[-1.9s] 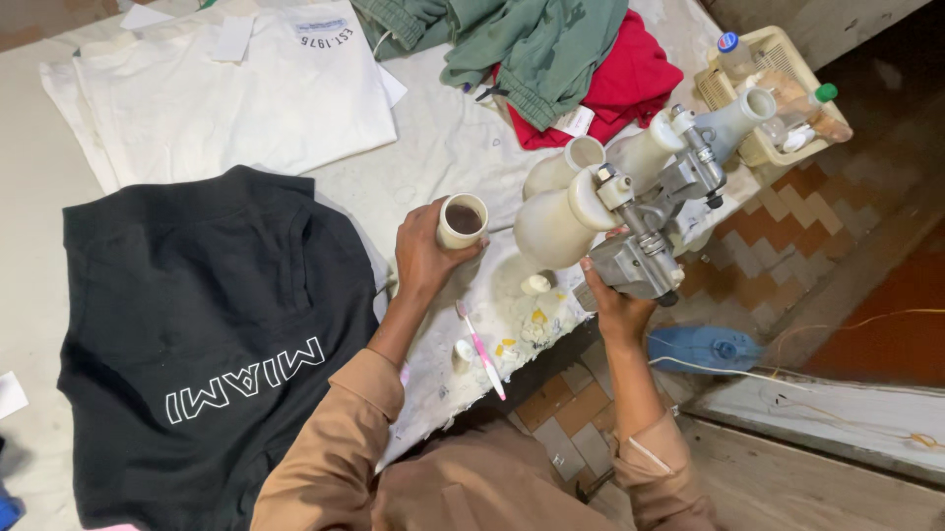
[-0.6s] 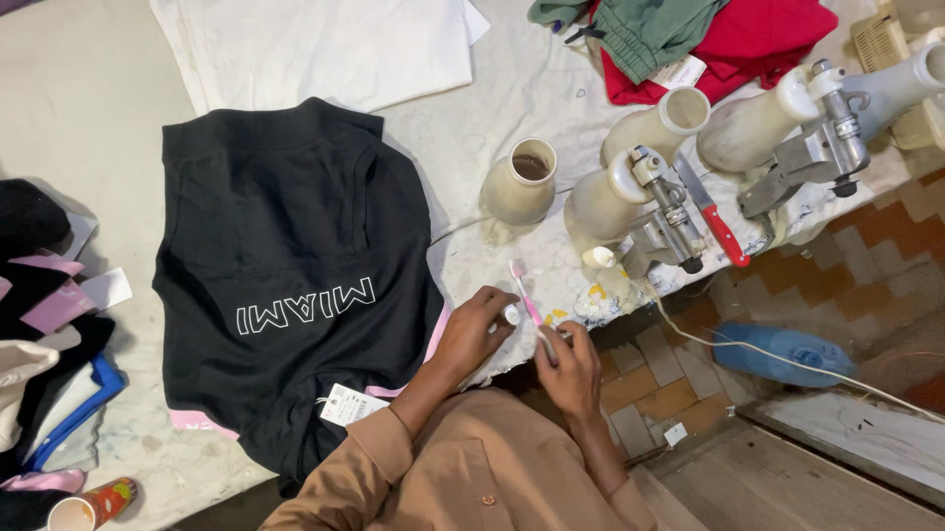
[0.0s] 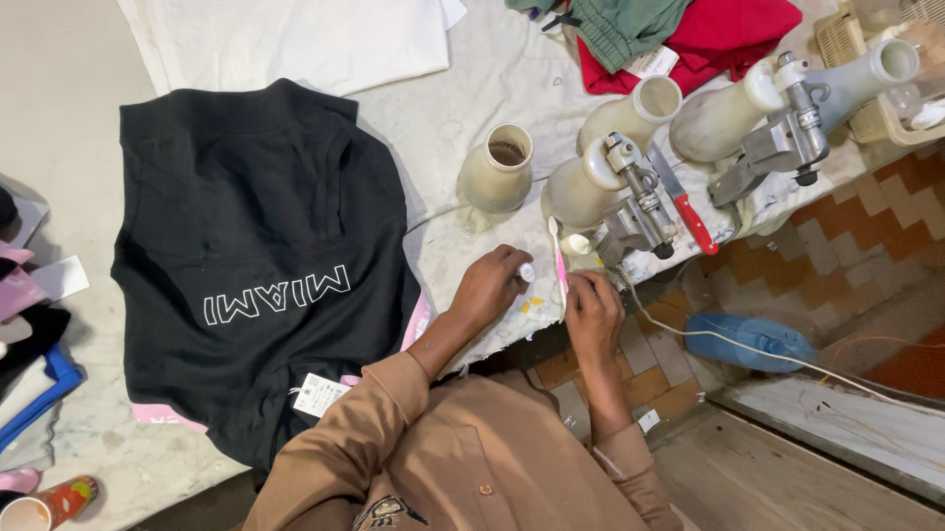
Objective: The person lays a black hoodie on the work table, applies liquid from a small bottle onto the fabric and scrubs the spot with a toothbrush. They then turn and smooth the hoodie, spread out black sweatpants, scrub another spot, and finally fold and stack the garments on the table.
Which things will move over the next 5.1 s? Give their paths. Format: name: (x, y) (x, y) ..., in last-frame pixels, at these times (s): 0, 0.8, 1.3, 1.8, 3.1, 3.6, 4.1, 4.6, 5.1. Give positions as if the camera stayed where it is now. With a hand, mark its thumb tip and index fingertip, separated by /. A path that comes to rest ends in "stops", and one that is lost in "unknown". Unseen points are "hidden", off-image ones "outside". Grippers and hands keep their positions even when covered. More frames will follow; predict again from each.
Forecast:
black MIAMI hoodie with pink stripes: (266, 265) (278, 248) (161, 223) outside (250, 218) (236, 220) (214, 223) (216, 224) (246, 221)
pink and white toothbrush: (560, 265) (532, 273) stops
small white bottle: (524, 273) (511, 252) stops
left hand: (520, 285)/(528, 260) (240, 384)/(227, 408) outside outside (277, 239)/(237, 200) (196, 203)/(187, 185) (309, 221)/(302, 195) (289, 185)/(282, 199) (119, 228)/(155, 231)
right hand: (574, 287)/(570, 273) (403, 341)/(428, 333) (357, 90)/(344, 76) outside (402, 197)/(441, 179) (312, 252)/(282, 229) (339, 308)/(324, 283) (353, 311)/(328, 300) (375, 306)/(351, 296)

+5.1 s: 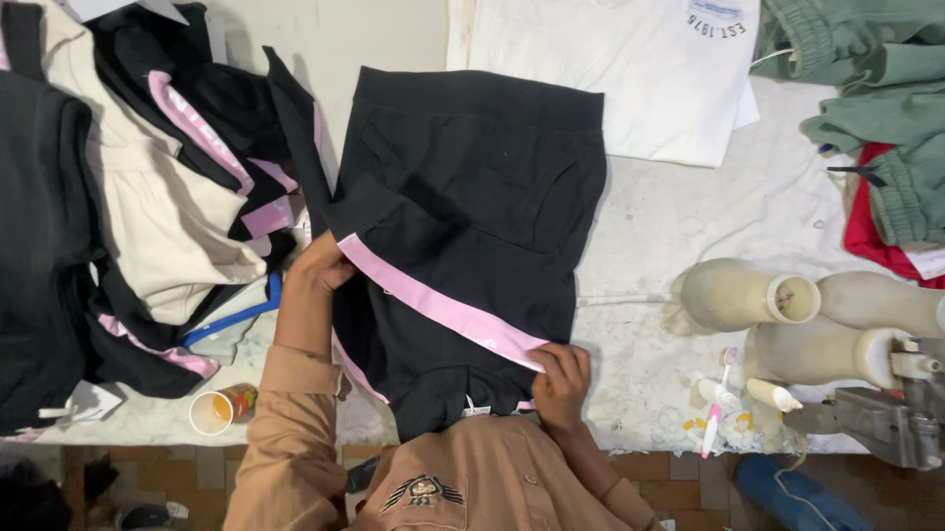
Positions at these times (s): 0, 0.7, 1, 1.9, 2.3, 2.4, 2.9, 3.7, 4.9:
black MIAMI hoodie with pink stripes: (465, 236) (452, 247) (460, 251) (508, 250) (506, 249) (506, 249) (497, 254) (477, 238) (495, 234)
left hand: (361, 198)/(377, 205) (491, 314)/(511, 307) (333, 257)/(302, 255) (486, 332)/(471, 295) (457, 279)/(479, 244) (443, 276)/(461, 243) (445, 331)/(441, 301) (341, 329)/(344, 331) (353, 117)/(336, 113)
right hand: (548, 369)/(534, 352) (631, 332)/(655, 301) (704, 375)/(731, 361) (585, 332)/(614, 299) (580, 276)/(586, 263) (636, 288)/(637, 272) (664, 305)/(674, 298) (506, 382)/(496, 354) (696, 130)/(721, 116)

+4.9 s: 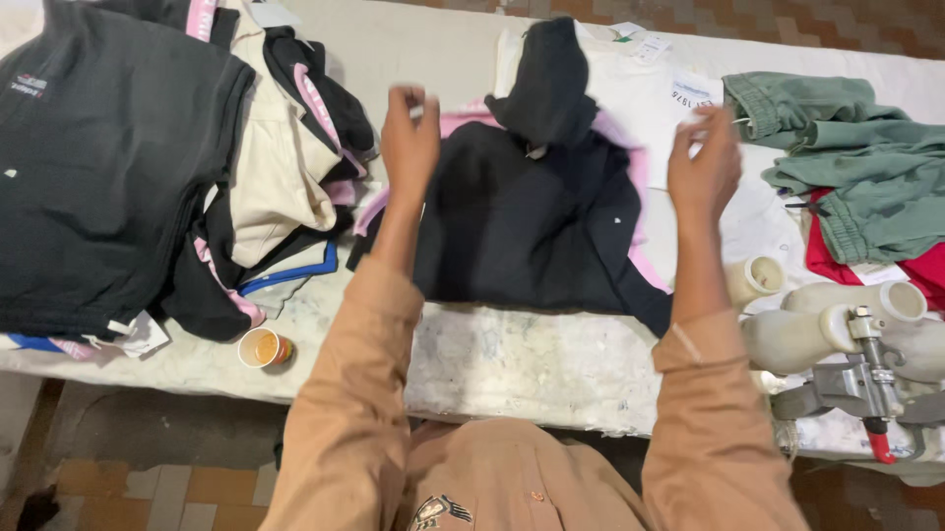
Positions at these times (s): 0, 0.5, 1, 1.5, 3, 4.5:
black MIAMI hoodie with pink stripes: (524, 207) (515, 207) (517, 209) (508, 211) (515, 251) (514, 236)
left hand: (434, 101)/(420, 101) (434, 271)/(413, 260) (442, 253)/(428, 241) (419, 253)/(414, 227) (514, 370)/(511, 331) (602, 235)/(604, 234)
right hand: (677, 136)/(694, 125) (598, 294)/(629, 286) (601, 295)/(616, 295) (672, 267)/(672, 273) (629, 329)/(646, 324) (694, 342)/(709, 328)

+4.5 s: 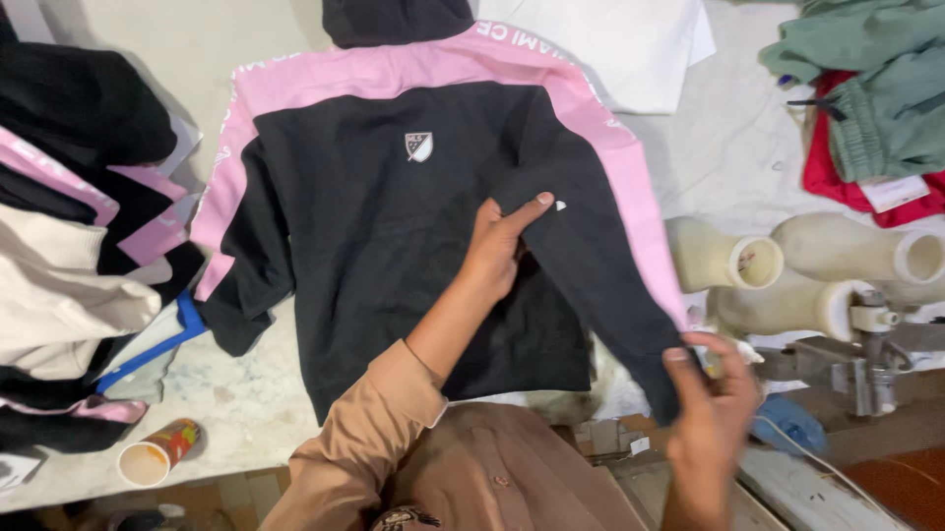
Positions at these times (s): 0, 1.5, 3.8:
black MIAMI hoodie with pink stripes: (425, 229) (408, 229) (410, 251)
left hand: (544, 203)/(547, 194) (512, 264)/(507, 242) (388, 335)/(365, 300)
right hand: (667, 349)/(685, 332) (630, 297)/(635, 292) (451, 55)/outside

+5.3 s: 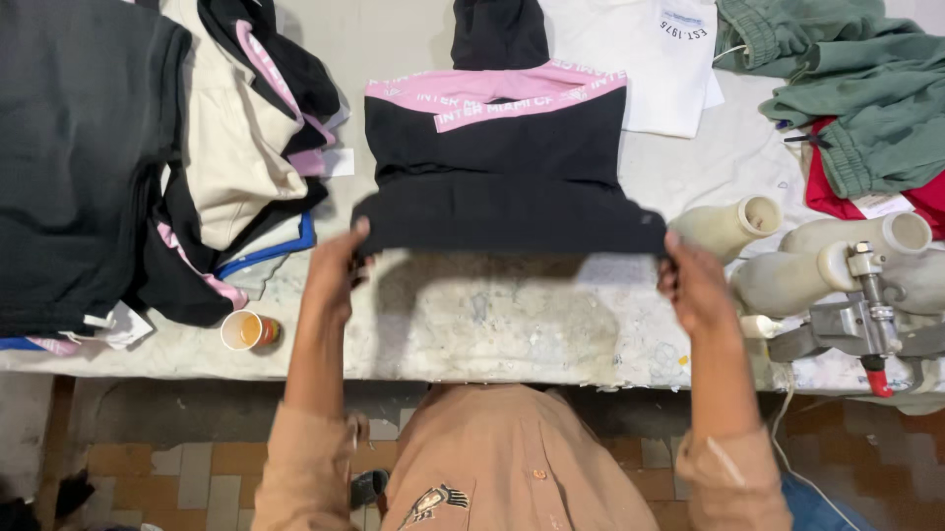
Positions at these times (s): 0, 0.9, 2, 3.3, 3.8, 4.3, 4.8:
black MIAMI hoodie with pink stripes: (499, 162) (515, 190) (498, 220) (500, 224) (499, 141) (504, 153) (602, 30)
left hand: (362, 228)/(365, 251) outside (535, 205)/(543, 163) (381, 283)/(386, 298) (396, 111)/(374, 124) (359, 145)/(347, 126) outside
right hand: (671, 238)/(669, 253) (580, 263)/(584, 262) (574, 280)/(578, 277) (641, 267)/(627, 265) (612, 120)/(650, 117) (663, 143)/(653, 140) outside

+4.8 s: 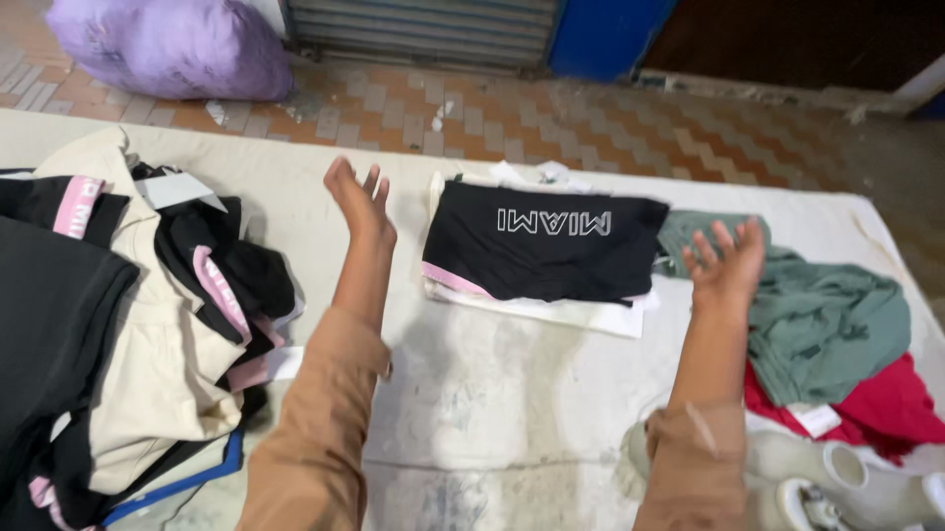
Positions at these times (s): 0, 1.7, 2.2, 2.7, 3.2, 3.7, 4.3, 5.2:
black sweatpants: (52, 354) hidden (397, 346) (654, 461) (682, 465) (631, 434) (487, 446) (466, 415)
right hand: (757, 220)/(740, 223) outside/(506, 517) (433, 411)/(494, 329) (735, 519)/(738, 481) outside/(747, 506) outside/(705, 528) outside outside

